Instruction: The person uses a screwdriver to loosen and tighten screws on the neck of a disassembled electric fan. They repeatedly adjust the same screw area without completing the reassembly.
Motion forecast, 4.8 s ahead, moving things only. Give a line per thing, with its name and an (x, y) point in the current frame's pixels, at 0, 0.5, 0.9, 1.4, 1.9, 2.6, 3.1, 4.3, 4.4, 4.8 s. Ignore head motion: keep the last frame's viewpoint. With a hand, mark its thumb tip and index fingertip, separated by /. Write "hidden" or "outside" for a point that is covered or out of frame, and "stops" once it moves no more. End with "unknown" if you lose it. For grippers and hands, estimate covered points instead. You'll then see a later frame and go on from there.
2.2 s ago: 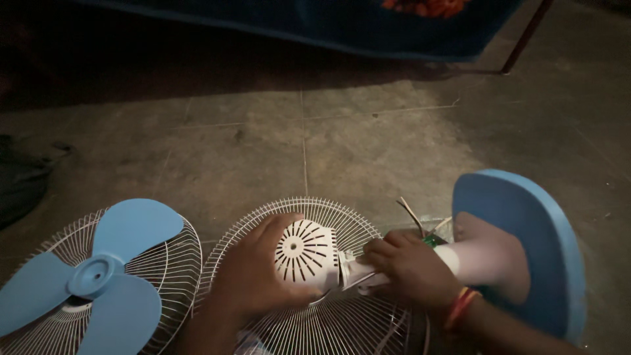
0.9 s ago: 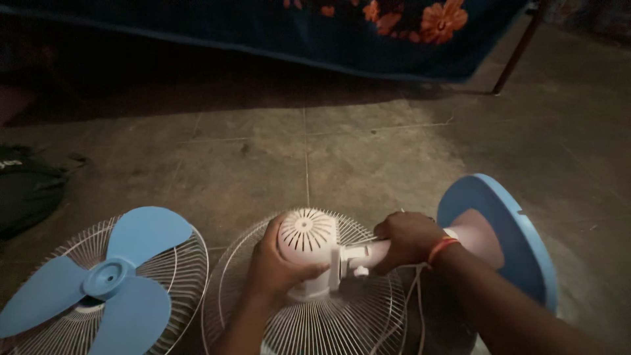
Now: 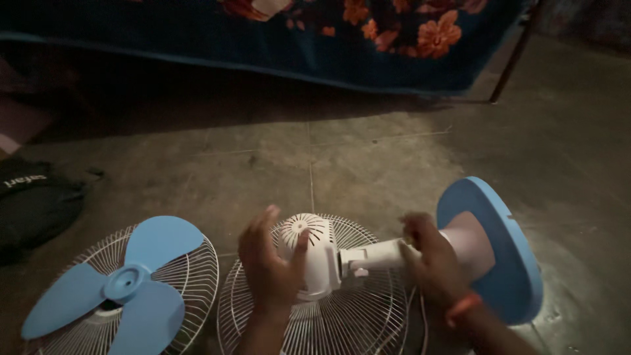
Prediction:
green and yellow screwdriver: hidden (382, 313) (379, 313) (373, 311) (368, 319) (369, 320) (370, 326) (366, 324) stops
left hand: (310, 236)/(277, 215) (347, 266)/(341, 258) (347, 261)/(343, 255) (343, 258)/(342, 257) (347, 274)/(345, 263) outside/(384, 347) outside/(372, 353) outside outside (363, 350)/outside
right hand: (397, 247)/(401, 225) (382, 325)/(381, 312) (379, 329)/(374, 307) (376, 323)/(374, 308) (375, 311)/(358, 304) (365, 298)/(351, 303) (366, 331)/(360, 328) (361, 335)/(357, 339) (361, 339)/(368, 324) (372, 325)/(367, 338)

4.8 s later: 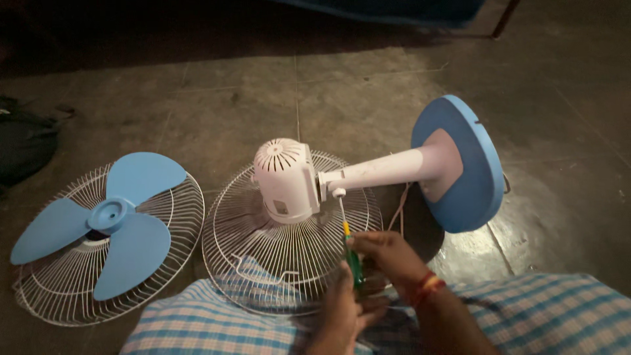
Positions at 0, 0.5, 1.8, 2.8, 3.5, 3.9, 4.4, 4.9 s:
left hand: (344, 260)/(362, 269) (361, 278)/(362, 272) (359, 271)/(365, 264) (365, 281)/(356, 275) (362, 274)/(357, 272) (362, 272)/(369, 277) (362, 271)/(369, 269) (372, 266)/(357, 269)
right hand: (354, 240)/(349, 253) (345, 248)/(347, 241) (349, 244)/(345, 245) (345, 252)/(353, 238) (349, 246)/(353, 235) (355, 247)/(350, 239) (355, 242)/(353, 234) (356, 247)/(355, 240)

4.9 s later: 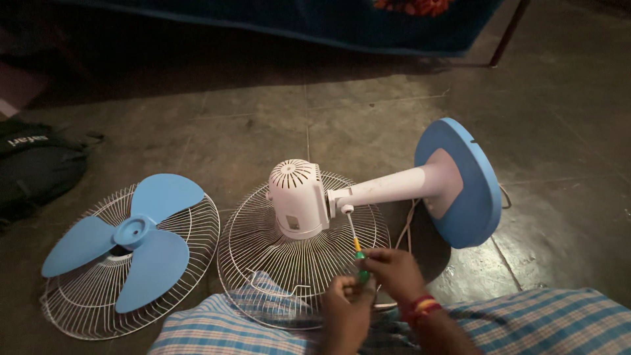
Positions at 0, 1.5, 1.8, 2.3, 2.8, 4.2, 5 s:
left hand: (374, 276)/(361, 280) (366, 292)/(374, 291) (364, 294)/(353, 299) (373, 277)/(390, 301) (365, 293)/(362, 294) (378, 288)/(360, 288) (369, 285)/(353, 287)
right hand: (360, 259)/(358, 253) (360, 261)/(356, 257) (346, 274)/(359, 272) (361, 262)/(355, 268) (358, 258)/(357, 264) (357, 258)/(349, 264) (351, 268)/(354, 274)

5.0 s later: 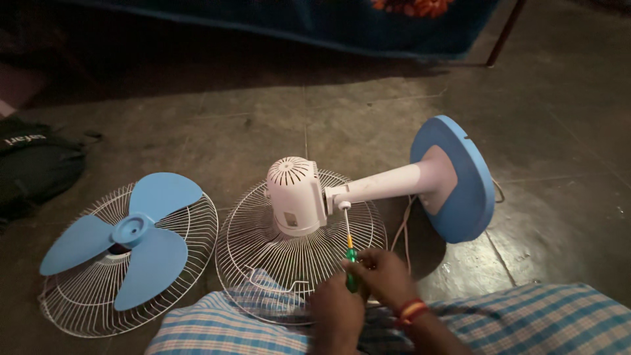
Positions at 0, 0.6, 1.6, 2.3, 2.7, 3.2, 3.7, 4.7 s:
left hand: (366, 282)/(350, 284) (358, 279)/(372, 277) (349, 279)/(366, 283) (352, 281)/(352, 285) (366, 298)/(354, 288) (361, 283)/(371, 291) (372, 279)/(366, 292) (380, 283)/(363, 278)
right hand: (347, 265)/(351, 272) (362, 255)/(353, 268) (360, 257)/(368, 275) (344, 256)/(359, 265) (350, 267)/(354, 277) (357, 258)/(350, 276) stops

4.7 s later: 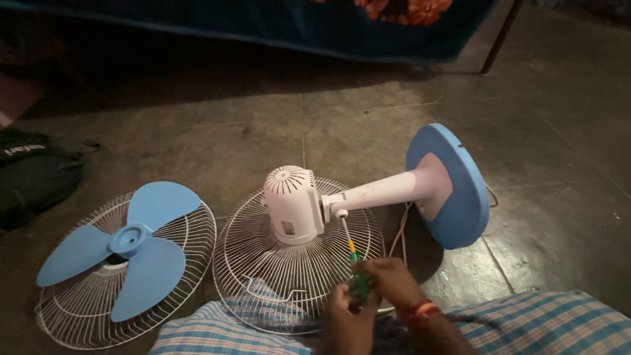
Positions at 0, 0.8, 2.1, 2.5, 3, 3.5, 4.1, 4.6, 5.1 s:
green and yellow screwdriver: (354, 255) (343, 252) (347, 251) (354, 257) (370, 251) (357, 256) (355, 253) (360, 251) (363, 253)
left hand: (379, 287)/(363, 282) (351, 288)/(337, 262) (359, 289)/(350, 252) (368, 291)/(354, 272) (353, 248)/(352, 249) (346, 226)/(356, 225) (349, 231)/(361, 233) (351, 233)/(362, 233) (357, 236)/(359, 239)
right hand: (353, 263)/(351, 276) (345, 265)/(351, 280) (356, 253)/(351, 270) (347, 265)/(352, 281) (366, 258)/(370, 246) (361, 256)/(357, 268) (363, 260)/(351, 278) (370, 257)/(361, 270) (368, 263)/(367, 272)

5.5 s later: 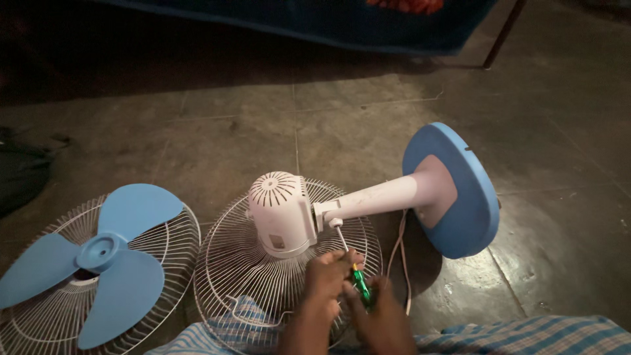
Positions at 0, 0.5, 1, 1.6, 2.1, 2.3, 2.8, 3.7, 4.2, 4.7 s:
left hand: (352, 255)/(352, 256) (351, 245)/(372, 249) (353, 252)/(353, 254) (351, 246)/(356, 252) (355, 250)/(356, 255) (356, 250)/(358, 256) (352, 245)/(362, 250) (346, 248)/(362, 251) (354, 253)/(356, 257) (350, 248)/(362, 247)
right hand: (352, 287)/(361, 286) (374, 273)/(363, 286) (357, 286)/(363, 297) (356, 280)/(354, 284) (348, 287)/(359, 284) (352, 292)/(362, 286) (372, 272)/(364, 287) (372, 273)/(357, 286) (349, 296)/(367, 273) (369, 273)/(360, 290)

